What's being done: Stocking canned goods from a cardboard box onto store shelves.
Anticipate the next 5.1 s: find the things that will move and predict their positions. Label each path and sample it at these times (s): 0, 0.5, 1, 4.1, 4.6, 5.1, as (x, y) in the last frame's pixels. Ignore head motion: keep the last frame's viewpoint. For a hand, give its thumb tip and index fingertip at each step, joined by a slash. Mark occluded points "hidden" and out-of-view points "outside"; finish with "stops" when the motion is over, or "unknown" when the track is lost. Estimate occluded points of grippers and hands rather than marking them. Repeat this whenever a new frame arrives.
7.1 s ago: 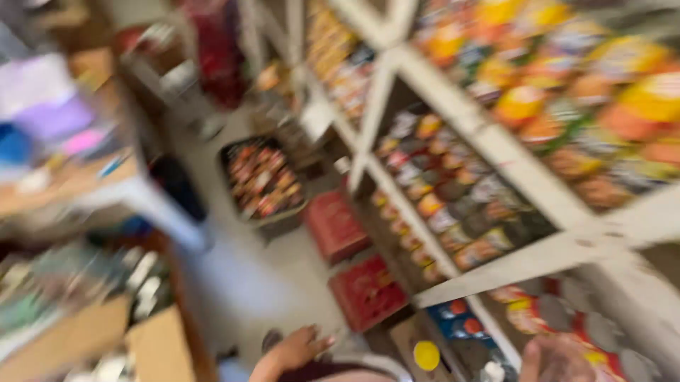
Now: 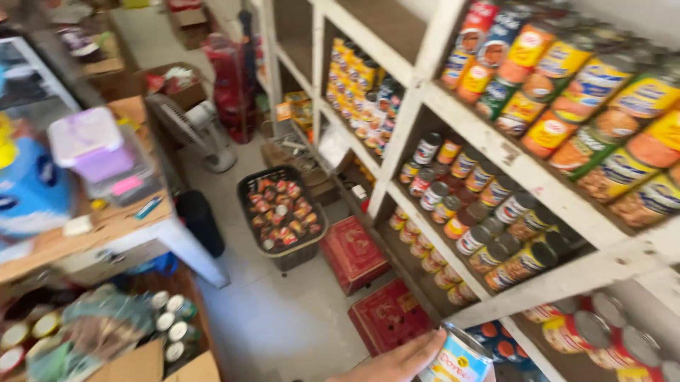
blue and white Doreen can: (457, 360) outside outside hidden hidden hidden
left hand: (419, 370)/(443, 333) outside outside outside outside outside

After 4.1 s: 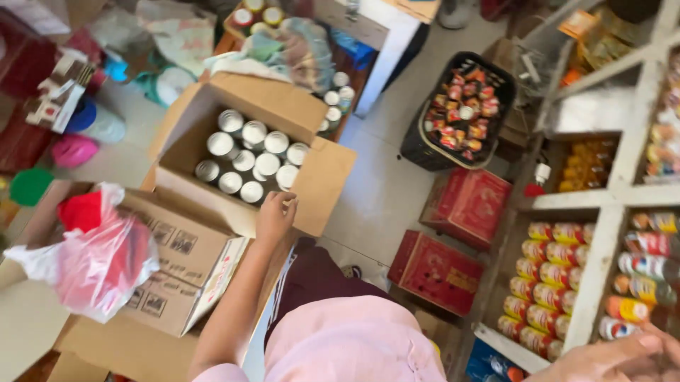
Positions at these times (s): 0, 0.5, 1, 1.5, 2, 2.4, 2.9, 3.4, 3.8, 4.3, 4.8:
blue and white Doreen can: (221, 144) (221, 144) (216, 144) (220, 149) (385, 241) (495, 328) outside outside outside hidden hidden
left hand: (296, 202)/(293, 197) (232, 162)/(213, 149) (233, 151)/(207, 136) (222, 153)/(199, 145) (358, 250)/(398, 202) (486, 333)/(533, 311) outside outside outside unknown
right hand: (636, 318)/(637, 322) (511, 214)/(521, 206) (474, 206)/(482, 205) (428, 214)/(444, 208) (416, 250)/(403, 217) (498, 350)/(504, 312) outside outside outside unknown

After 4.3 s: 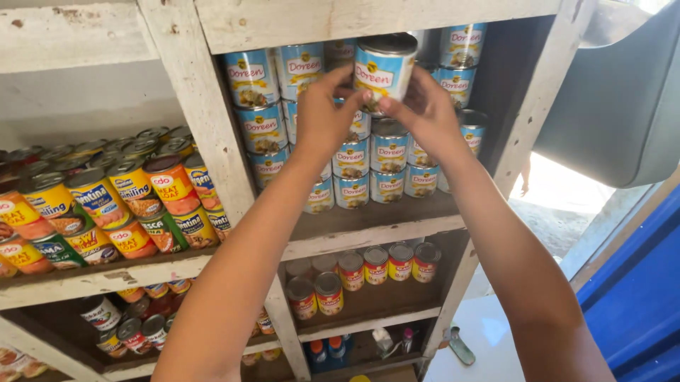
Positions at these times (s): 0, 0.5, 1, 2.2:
blue and white Doreen can: (382, 72) (360, 62) (355, 62) (349, 68)
left hand: (369, 96)/(358, 62) (359, 75)/(338, 60) (358, 72)/(331, 55) (327, 154)/(318, 136)
right hand: (381, 106)/(394, 66) (354, 92)/(369, 47) (355, 86)/(361, 52) (358, 114)/(381, 77)

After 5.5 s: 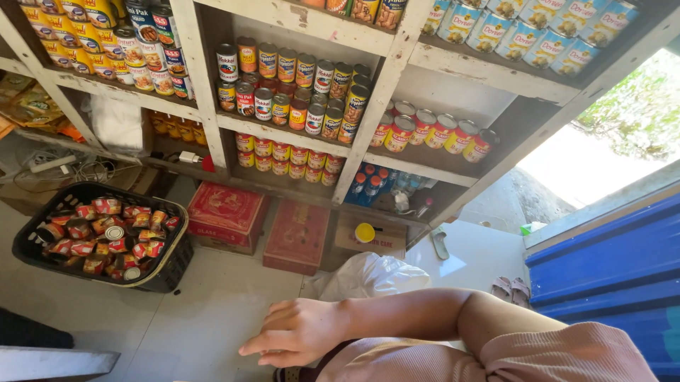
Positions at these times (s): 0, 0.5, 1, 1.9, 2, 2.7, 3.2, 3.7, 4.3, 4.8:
blue and white Doreen can: hidden hidden (413, 248) (509, 201) (515, 196) (489, 185) (460, 174) (491, 171) (538, 155) (577, 116)
right hand: (264, 362)/(244, 352) (302, 346)/(289, 338) (444, 260)/(414, 223) (527, 217)/(515, 200) (529, 211)/(524, 194) (499, 189)/(498, 181) (478, 174)/(462, 164) (509, 170)/(495, 159) (558, 170)/(565, 152) (574, 140)/(594, 123)

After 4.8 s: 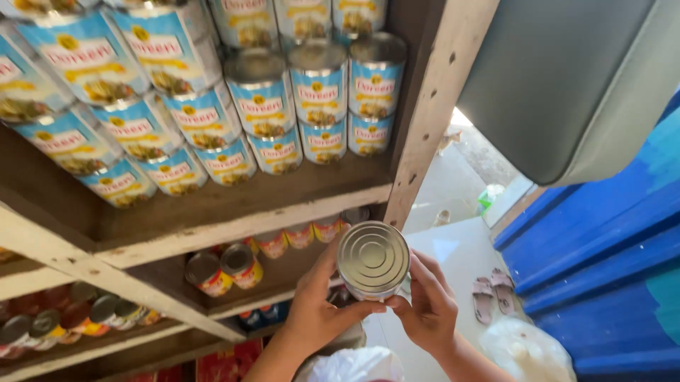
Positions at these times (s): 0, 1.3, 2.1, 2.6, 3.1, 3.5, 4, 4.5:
blue and white Doreen can: (374, 263) (362, 44) (342, 168) (328, 208) (341, 214) (343, 217) (344, 216) (363, 137)
left hand: (380, 304)/(345, 227) (358, 72)/(335, 27) (313, 144)/(347, 149) (313, 187)/(343, 202) (328, 187)/(355, 200) (336, 191)/(359, 221) (337, 186)/(358, 228) (371, 148)/(355, 137)
right hand: (390, 297)/(408, 251) (402, 104)/(431, 52) (367, 229)/(403, 162) (343, 255)/(370, 189) (348, 276)/(386, 188) (349, 285)/(394, 189) (349, 282)/(393, 191) (381, 199)/(422, 143)

